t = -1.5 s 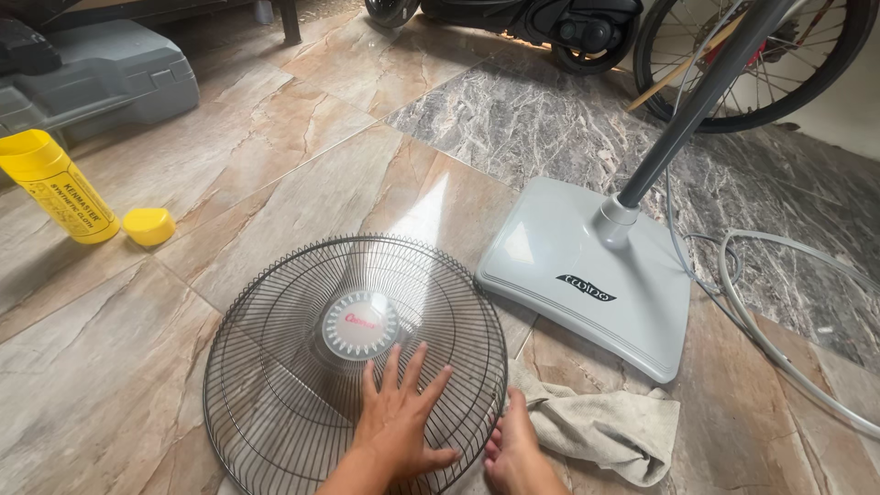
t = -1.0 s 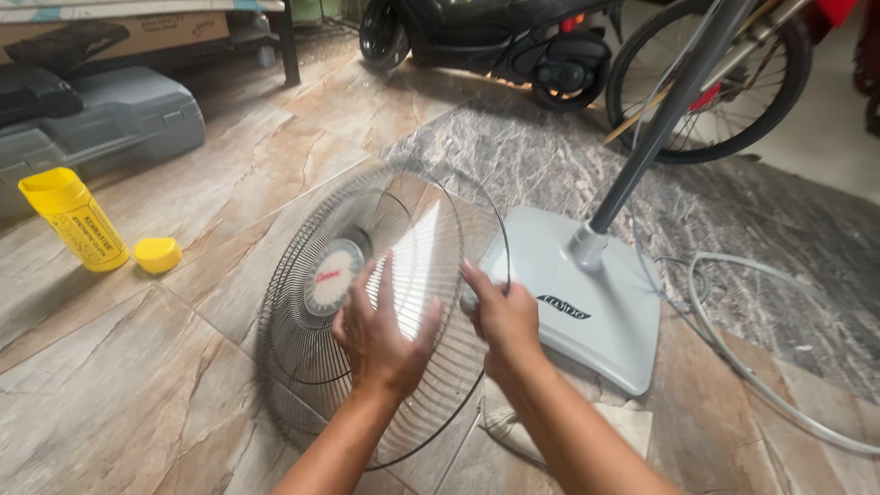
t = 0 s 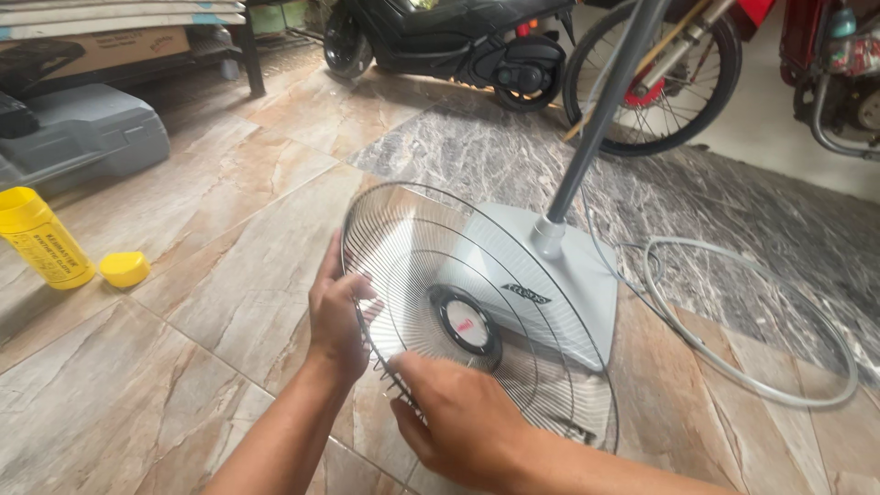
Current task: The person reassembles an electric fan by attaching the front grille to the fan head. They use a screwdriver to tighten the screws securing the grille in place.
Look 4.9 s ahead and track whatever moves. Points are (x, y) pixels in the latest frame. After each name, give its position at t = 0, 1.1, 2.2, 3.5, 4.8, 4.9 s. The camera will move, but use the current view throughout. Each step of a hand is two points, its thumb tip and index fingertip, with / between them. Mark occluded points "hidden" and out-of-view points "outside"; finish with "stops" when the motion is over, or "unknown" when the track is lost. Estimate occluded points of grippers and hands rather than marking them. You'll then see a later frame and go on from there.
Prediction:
round black wire fan grille: (470, 325) (504, 382) stops
grey plastic grille rim ring: (749, 322) (749, 322) (749, 322) (714, 470) (546, 379) (533, 379)
left hand: (365, 286)/(343, 227) (363, 357)/(362, 327) (653, 359)/(670, 326) (642, 423)/(631, 406) (409, 357)/(397, 358) (392, 369)/(379, 368)
right hand: (400, 405)/(397, 372) (649, 365)/(652, 356) (706, 384)/(746, 350) outside (720, 366)/(722, 362) (698, 361)/(700, 346)

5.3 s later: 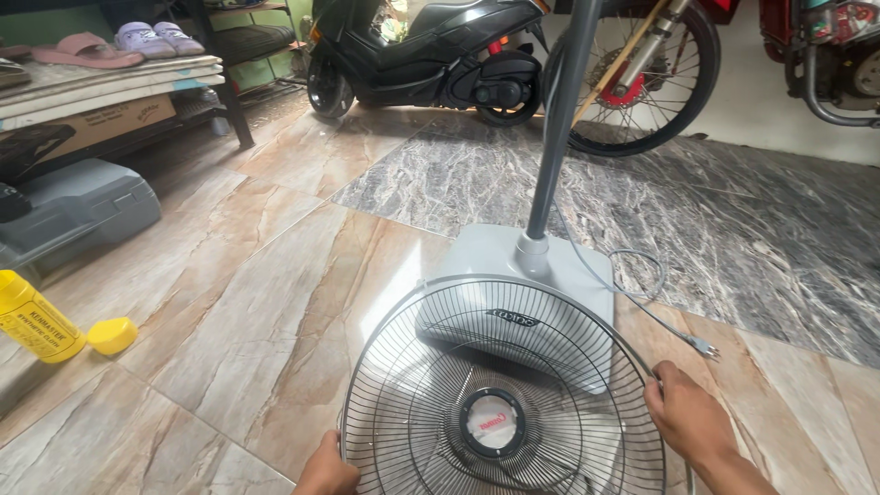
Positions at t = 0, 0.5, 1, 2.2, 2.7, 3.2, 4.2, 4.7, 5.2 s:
left hand: (346, 470)/(336, 436) (353, 447)/(333, 430) (340, 433)/(336, 439) (337, 433)/(336, 438) (336, 441)/(335, 447) (336, 445)/(334, 451) (352, 481)/outside outside (362, 477)/(353, 473)
right hand: (651, 382)/(661, 378) (628, 370)/(633, 369) (599, 356)/(600, 348) (650, 393)/(652, 368) (654, 398)/(656, 372) (654, 402)/(658, 376) (652, 423)/(662, 433) (654, 427)/(665, 441) (661, 431)/(664, 448)

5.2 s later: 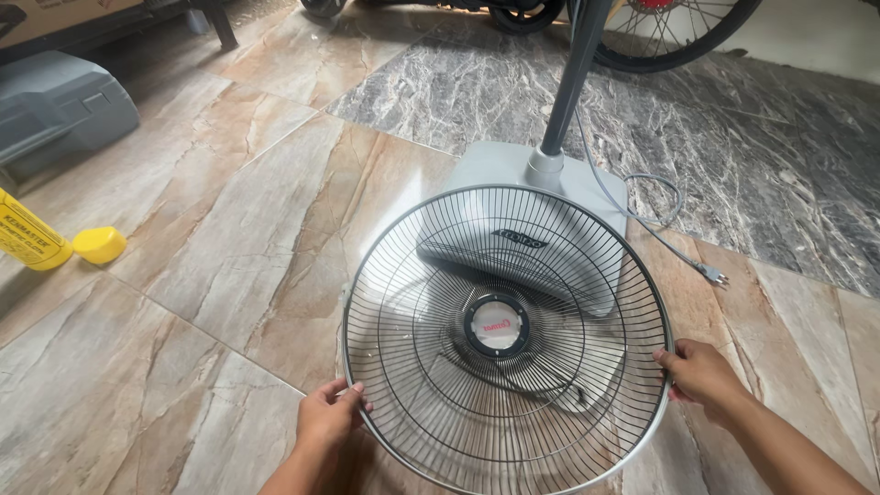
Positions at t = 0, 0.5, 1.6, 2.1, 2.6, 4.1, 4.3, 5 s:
round black wire fan grille: (500, 327) (500, 329) (496, 295) (493, 297) (498, 297) (498, 268) stops
grey plastic grille rim ring: (507, 338) (505, 338) (503, 300) (500, 301) (503, 301) (499, 268) stops
left hand: (359, 387)/(351, 384) (395, 431)/(391, 424) (403, 412)/(410, 411) (425, 425)/(432, 436) (453, 439)/(448, 434) (439, 386)/(447, 399) (440, 387)/(448, 401) (428, 383)/(432, 396)
right hand: (656, 352)/(657, 368) (656, 347)/(660, 363) (640, 353)/(637, 366) (637, 358)/(636, 369) (640, 361)/(638, 372) (619, 356)/(615, 364) (616, 357)/(613, 364) (628, 338)/(633, 345)

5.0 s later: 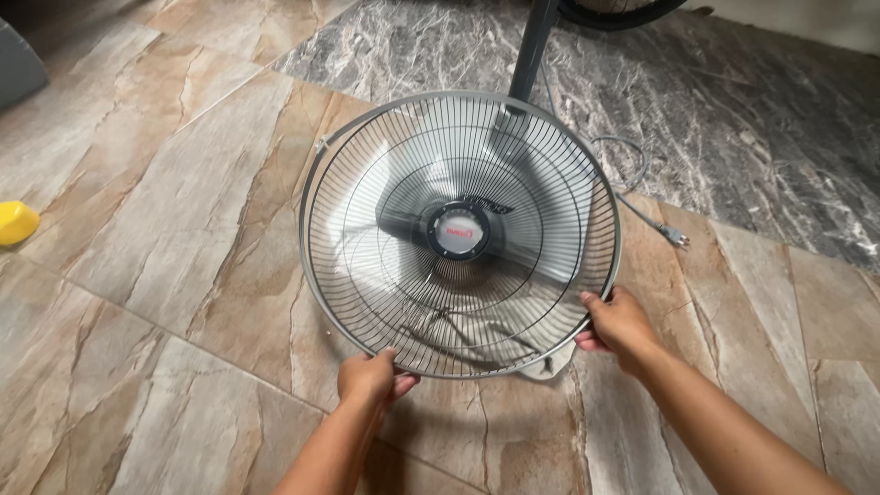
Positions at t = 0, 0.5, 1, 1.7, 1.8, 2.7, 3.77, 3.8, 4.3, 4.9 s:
round black wire fan grille: (459, 234) (454, 235) (454, 242) (454, 293) (454, 308) (472, 354) stops
grey plastic grille rim ring: (459, 235) (454, 239) (457, 247) (462, 298) (464, 309) (489, 349) stops
left hand: (389, 350)/(393, 362) (384, 352)/(386, 362) (353, 344)/(350, 343) (291, 312)/(283, 314) (285, 310)/(279, 311) (332, 286)/(334, 277) (376, 253)/(370, 250) (382, 251)/(376, 245) (381, 244)/(377, 247) (386, 239)/(376, 255)
right hand: (586, 295)/(590, 302) (586, 291)/(582, 304) (585, 296)/(584, 299) (609, 304)/(613, 309) (610, 309)/(614, 312) (626, 330)/(629, 331) (632, 349)/(634, 347) (632, 348)/(633, 346) (624, 337)/(626, 335) (623, 312)/(627, 325)

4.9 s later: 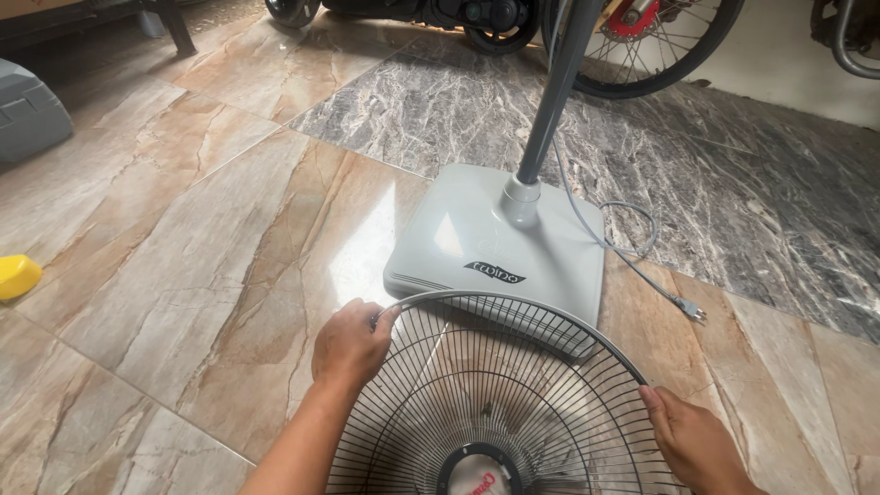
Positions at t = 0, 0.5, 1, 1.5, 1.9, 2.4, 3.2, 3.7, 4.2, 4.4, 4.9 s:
left hand: (397, 307)/(386, 322) (412, 307)/(393, 322) (410, 302)/(388, 326) (409, 304)/(389, 330) (412, 299)/(388, 324) (401, 313)/(381, 342) (400, 321)/(375, 352) (406, 324)/(378, 358) (401, 336)/(375, 373) (396, 337)/(372, 374) (401, 328)/(376, 355)
right hand: (647, 393)/(652, 407) (652, 392)/(655, 407) (648, 385)/(648, 401) (648, 378)/(652, 409) (645, 377)/(651, 405) (626, 357)/(641, 406) (589, 331)/(602, 351) (586, 336)/(601, 364) (574, 335)/(592, 367) (570, 335)/(586, 366) (556, 320)/(560, 337)

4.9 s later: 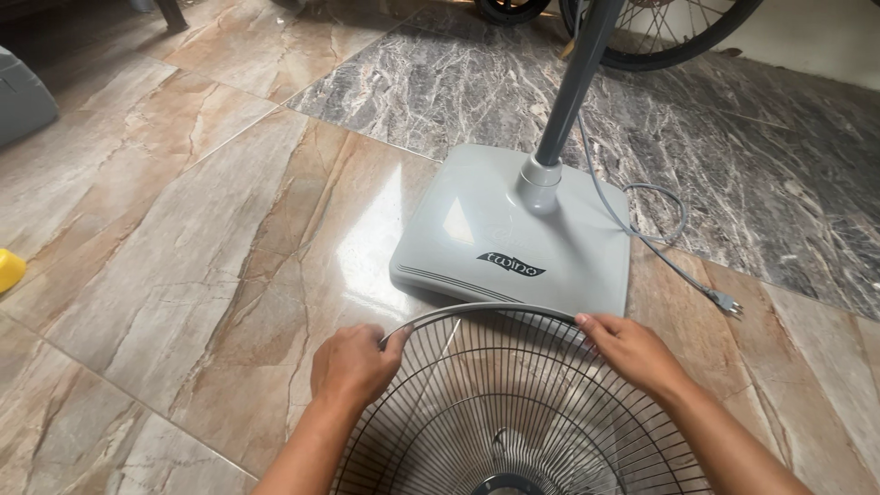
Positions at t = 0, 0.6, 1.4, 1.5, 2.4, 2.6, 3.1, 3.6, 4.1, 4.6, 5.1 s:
round black wire fan grille: (506, 437) (512, 441) (498, 437) (490, 413) (468, 300) (468, 309) (463, 316) (441, 285) stops
grey plastic grille rim ring: (509, 433) (511, 423) (503, 422) (496, 403) (452, 313) (456, 323) (475, 350) (434, 333) stops
left hand: (407, 327)/(381, 355) (413, 324)/(386, 370) (356, 371)/(334, 345) (332, 378)/(293, 341) (276, 332)/(270, 290) (290, 332)/(279, 295) (295, 335)/(295, 283) (315, 270)/(310, 223) (277, 214)/(272, 178) (240, 201)/(239, 180) (145, 176)/(144, 146)
right hand: (576, 316)/(579, 332) (563, 305)/(577, 334) (618, 316)/(618, 310) (630, 304)/(631, 299) (642, 262)/(640, 263) (635, 262)/(630, 266) (600, 255)/(624, 204) (535, 203)/(520, 178) (419, 175)/(404, 139) (309, 145)/(291, 109) (213, 103)/(192, 76)

